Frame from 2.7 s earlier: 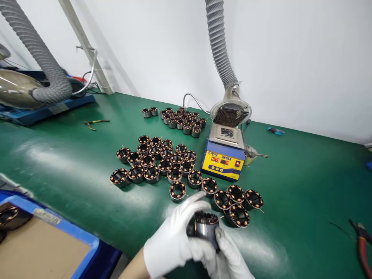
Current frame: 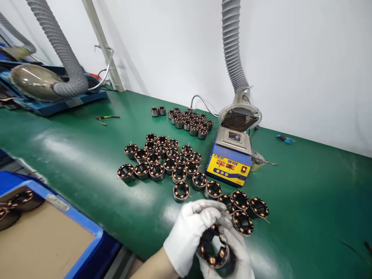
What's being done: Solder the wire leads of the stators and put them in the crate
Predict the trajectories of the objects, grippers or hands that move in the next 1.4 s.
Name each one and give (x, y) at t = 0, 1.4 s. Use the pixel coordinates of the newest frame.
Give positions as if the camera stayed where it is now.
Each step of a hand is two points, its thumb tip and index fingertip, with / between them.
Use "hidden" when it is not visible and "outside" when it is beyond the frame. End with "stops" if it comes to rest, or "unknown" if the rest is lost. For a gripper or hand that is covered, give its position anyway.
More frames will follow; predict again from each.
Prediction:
copper-wound stator: (214, 246) (228, 251)
left hand: (221, 212)/(220, 206) (210, 205)/(207, 200)

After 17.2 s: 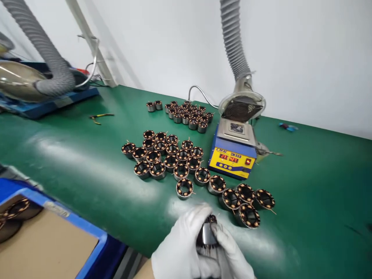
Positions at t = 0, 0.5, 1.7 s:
copper-wound stator: (208, 233) (210, 233) (219, 246)
left hand: (208, 251)/(207, 210) (204, 239)/(205, 206) (216, 226)/(220, 220)
right hand: (211, 225)/(203, 218) (220, 225)/(203, 222) (226, 245)/(211, 219)

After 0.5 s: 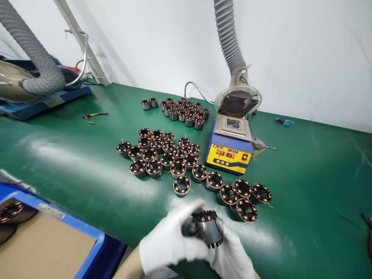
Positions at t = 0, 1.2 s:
copper-wound stator: (208, 229) (217, 241)
left hand: (202, 235)/(203, 203) (213, 222)/(216, 216)
right hand: (217, 220)/(200, 218) (223, 240)/(208, 215)

